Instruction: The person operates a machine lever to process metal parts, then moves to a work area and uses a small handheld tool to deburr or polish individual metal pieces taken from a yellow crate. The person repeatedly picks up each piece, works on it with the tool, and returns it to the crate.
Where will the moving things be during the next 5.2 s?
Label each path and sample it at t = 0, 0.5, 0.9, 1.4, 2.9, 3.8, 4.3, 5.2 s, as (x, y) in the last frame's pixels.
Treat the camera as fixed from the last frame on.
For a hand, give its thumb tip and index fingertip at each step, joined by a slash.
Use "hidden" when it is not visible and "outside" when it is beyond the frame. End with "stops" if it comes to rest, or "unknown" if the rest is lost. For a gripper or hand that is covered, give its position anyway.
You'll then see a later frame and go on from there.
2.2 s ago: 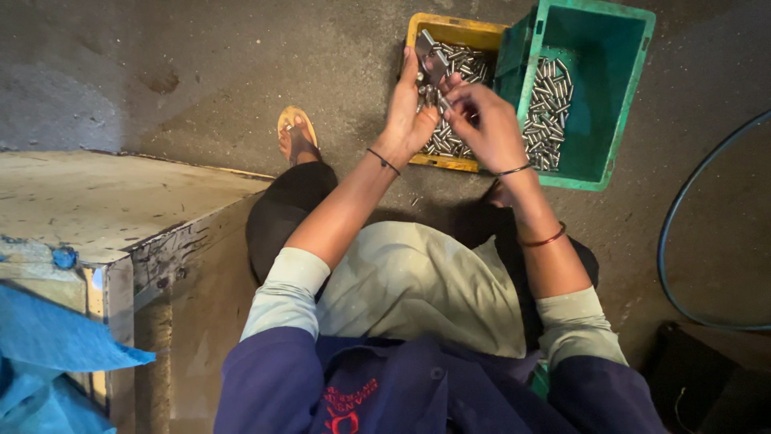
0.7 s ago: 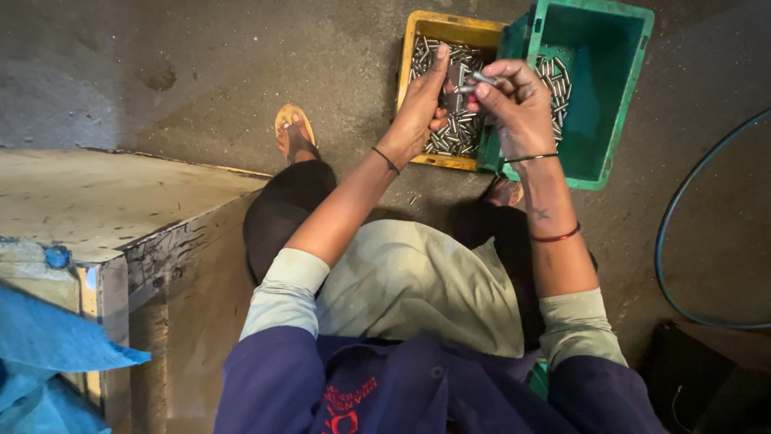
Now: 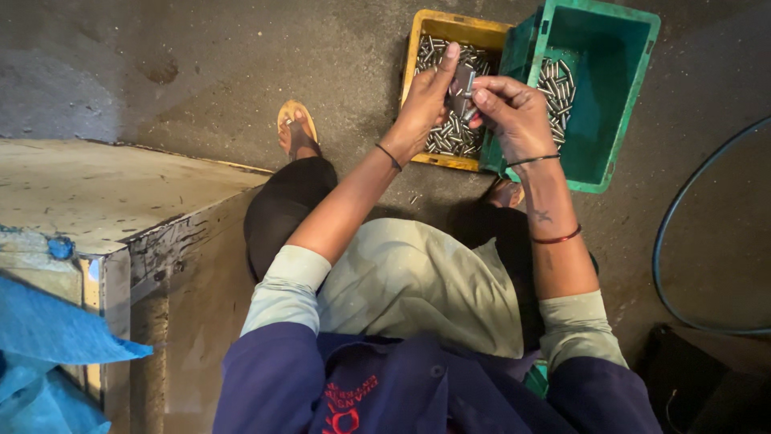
slotted flat metal gauge: (463, 90) (442, 63) (454, 56) (447, 56) (460, 93) (456, 89) (441, 78) (456, 65)
steel pin: (467, 94) (488, 87) hidden hidden hidden hidden hidden hidden
left hand: (452, 53)/(456, 89) (413, 43)/(440, 63) (425, 47)/(449, 60) (419, 49)/(443, 63) (444, 53)/(461, 85) (442, 52)/(458, 86) (426, 44)/(443, 80) (427, 62)/(453, 72)
right hand: (480, 93)/(472, 86) (495, 83)/(495, 84) (442, 98)/(459, 84) (437, 115)/(434, 98) (481, 95)/(475, 84) (475, 98)/(481, 79) (483, 96)/(492, 77) (443, 109)/(445, 82)

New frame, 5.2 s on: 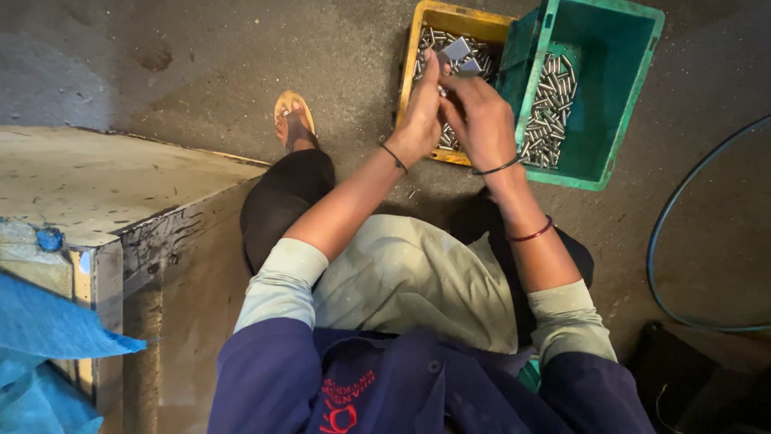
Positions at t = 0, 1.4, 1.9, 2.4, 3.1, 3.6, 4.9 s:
slotted flat metal gauge: (457, 58) (448, 78) (440, 71) (448, 82) (450, 71) (465, 82) (471, 88)
steel pin: hidden (458, 78) (457, 95) (450, 85) hidden hidden hidden
left hand: (427, 54)/(454, 64) (434, 41)/(456, 73) (429, 30)/(447, 63) (436, 34)/(447, 71) (437, 28)/(452, 63) (451, 53)/(466, 79) (456, 55)/(468, 81)
right hand: (443, 102)/(445, 75) (475, 74)/(486, 66) (474, 79)/(477, 68) (461, 88)/(458, 78) (555, 79)/(554, 65) (518, 81)/(544, 48) (502, 126)/(517, 101)

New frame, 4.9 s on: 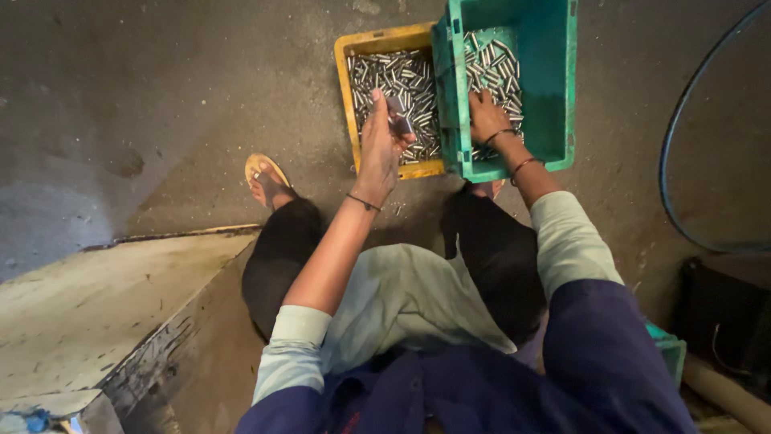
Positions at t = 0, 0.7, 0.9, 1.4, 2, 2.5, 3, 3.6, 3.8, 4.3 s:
slotted flat metal gauge: (399, 118) (403, 109) (405, 102) (411, 90) (400, 80) (409, 97) (413, 125) (402, 132) stops
handful of steel pins: hidden (517, 99) (528, 83) (519, 86) (395, 125) (403, 133) (393, 152) stops
steel pin: hidden hidden hidden hidden hidden (465, 76) (424, 120) (408, 136) stops
left hand: (374, 95)/(395, 112) (376, 98)/(396, 111) (378, 101)/(397, 104) (383, 99)/(404, 92) (373, 89)/(396, 83) (383, 97)/(405, 107) (389, 107)/(407, 130) (377, 110)/(408, 129) stops
right hand: (462, 122)/(469, 93) (531, 63)/(520, 76) (544, 58)/(532, 68) (541, 55)/(529, 60) (426, 103)/(412, 99) (466, 80)/(458, 54) (437, 119)/(429, 114) (422, 133)/(414, 126) (415, 134)/(409, 126) (415, 125)/(411, 120)

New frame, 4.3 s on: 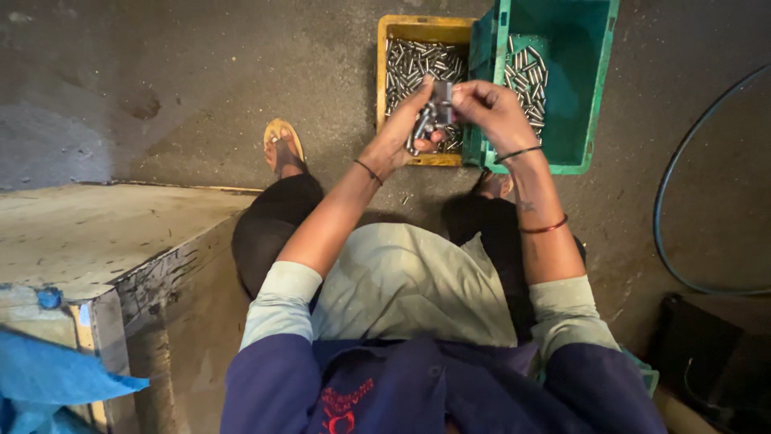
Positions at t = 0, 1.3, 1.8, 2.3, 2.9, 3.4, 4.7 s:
slotted flat metal gauge: (442, 102) (442, 88) (444, 90) (450, 88) (429, 71) (443, 79) (439, 71)
handful of steel pins: (424, 123) (425, 110) (428, 110) (434, 109) (420, 99) (427, 107) (425, 107)
left hand: (424, 75)/(447, 95) (416, 67)/(435, 89) (425, 63)/(449, 83) (428, 59)/(453, 83) (408, 53)/(430, 78) (426, 54)/(448, 82) (416, 61)/(437, 86)
right hand: (457, 97)/(451, 94) (459, 90)/(459, 72) (459, 85)/(453, 83) (465, 69)/(456, 75) (443, 99)/(445, 86) (463, 74)/(454, 77) (433, 108)/(439, 93)

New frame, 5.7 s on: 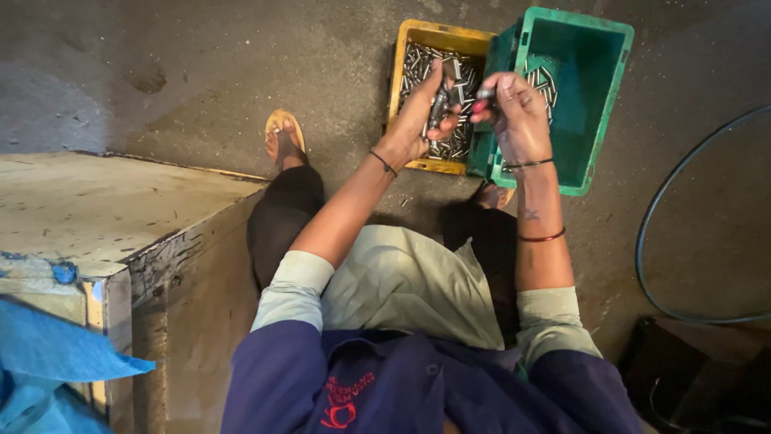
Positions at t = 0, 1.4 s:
steel pin: (484, 94) (467, 97)
left hand: (430, 62)/(447, 86) (441, 70)/(461, 94)
right hand: (505, 80)/(491, 86) (484, 93)/(475, 88)

